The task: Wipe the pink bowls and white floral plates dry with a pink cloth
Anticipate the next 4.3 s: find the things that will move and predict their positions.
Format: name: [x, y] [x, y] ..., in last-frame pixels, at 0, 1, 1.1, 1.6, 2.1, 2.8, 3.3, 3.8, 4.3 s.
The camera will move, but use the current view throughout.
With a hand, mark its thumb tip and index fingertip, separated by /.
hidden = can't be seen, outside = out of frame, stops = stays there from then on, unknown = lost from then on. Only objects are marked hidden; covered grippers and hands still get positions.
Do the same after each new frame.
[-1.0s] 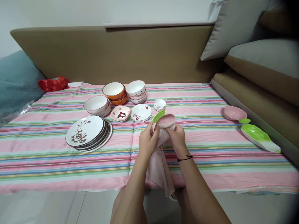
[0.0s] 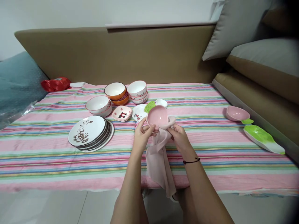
pink bowl with green leaf handle: [157, 118] [158, 117] [157, 117] [155, 115] [168, 120] [159, 116] [170, 120] [167, 123] [163, 131]
left hand: [157, 124]/[151, 117] [156, 129]/[150, 115] [155, 128]/[149, 115] [152, 125]/[148, 116] [163, 134]/[156, 117] [156, 125]/[152, 115] [165, 132]/[159, 118] [162, 129]/[158, 118] [156, 123]/[160, 122]
right hand: [165, 126]/[163, 124] [166, 125]/[166, 124] [166, 125]/[166, 124] [167, 126]/[166, 124] [167, 125]/[169, 126] [168, 124]/[169, 128] [166, 125]/[169, 126] [170, 125]/[178, 131] [168, 128]/[180, 134]

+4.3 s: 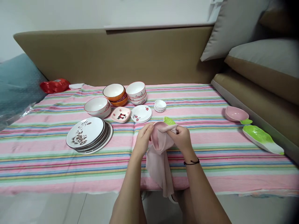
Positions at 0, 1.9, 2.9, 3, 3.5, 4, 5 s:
pink bowl with green leaf handle: [162, 133] [161, 121] [156, 130] [156, 129] [154, 121] [156, 120] [157, 130]
right hand: [167, 129]/[179, 136] [156, 128]/[156, 127] [159, 130]/[162, 135] [159, 128]/[159, 132] [152, 128]/[153, 129] [159, 125]/[155, 125] [163, 127]/[167, 135]

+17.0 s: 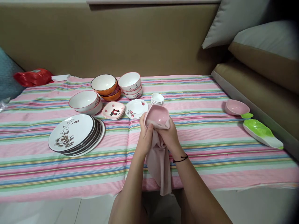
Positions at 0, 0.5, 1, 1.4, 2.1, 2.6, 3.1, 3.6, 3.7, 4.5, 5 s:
pink bowl with green leaf handle: [157, 117] [155, 121] [151, 136] [151, 139] [149, 131] [151, 134] [155, 135] [148, 124] [147, 124] [153, 129] [155, 134]
left hand: [152, 122]/[147, 111] [146, 120]/[149, 112] [146, 124]/[141, 134] [146, 125]/[148, 132] [142, 122]/[137, 131] [145, 124]/[148, 120] [146, 123]/[145, 130] [140, 120]/[138, 126] [139, 120]/[138, 125] [144, 121]/[143, 127] [147, 123]/[145, 116]
right hand: [154, 125]/[161, 119] [161, 123]/[169, 128] [161, 130]/[168, 133] [163, 127]/[160, 123] [161, 122]/[158, 114] [159, 124]/[159, 118] [158, 127]/[157, 118] [149, 131]/[153, 118] [153, 126]/[155, 115] [163, 118]/[162, 114] [156, 123]/[158, 127]

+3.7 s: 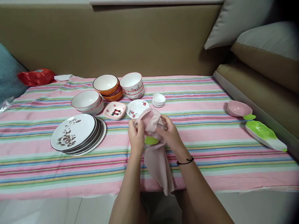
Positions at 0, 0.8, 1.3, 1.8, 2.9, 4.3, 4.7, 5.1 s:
pink bowl with green leaf handle: [149, 124] [154, 130] [157, 135] [148, 125] [150, 126] [147, 126] [151, 126] [153, 126]
pink cloth: [157, 156] [158, 154] [159, 158] [157, 153] [161, 152] [158, 152] [161, 151] [162, 151]
left hand: [140, 120]/[139, 126] [146, 121]/[144, 128] [149, 123]/[146, 116] [139, 120]/[141, 117] [148, 123]/[148, 124] [147, 125]/[149, 133] [152, 125]/[153, 133] [155, 128]/[154, 135]
right hand: [154, 127]/[157, 116] [165, 119]/[164, 115] [158, 124]/[160, 127] [152, 128]/[150, 126] [167, 118]/[172, 131] [156, 124]/[161, 125] [166, 118]/[170, 127] [166, 116]/[169, 124]

